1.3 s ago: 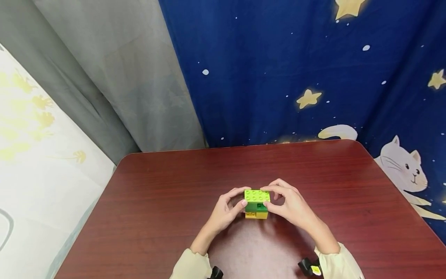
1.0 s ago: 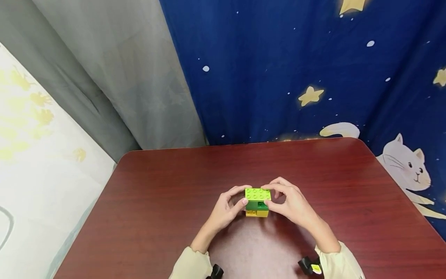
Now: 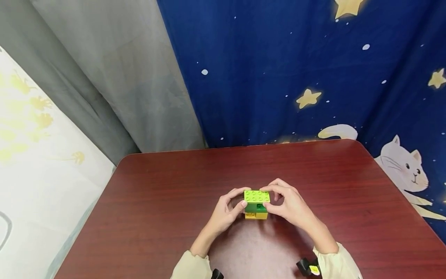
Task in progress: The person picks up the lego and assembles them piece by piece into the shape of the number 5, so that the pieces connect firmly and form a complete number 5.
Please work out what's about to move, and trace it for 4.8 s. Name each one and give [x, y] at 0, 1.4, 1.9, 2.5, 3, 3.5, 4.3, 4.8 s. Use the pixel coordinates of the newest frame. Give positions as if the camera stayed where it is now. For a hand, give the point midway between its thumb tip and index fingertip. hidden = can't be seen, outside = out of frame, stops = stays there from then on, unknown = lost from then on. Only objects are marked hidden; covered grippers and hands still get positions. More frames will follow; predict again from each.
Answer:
left hand: [245, 197] [244, 206] [240, 204] [242, 199] [245, 201] [245, 201] [247, 203] [249, 201]

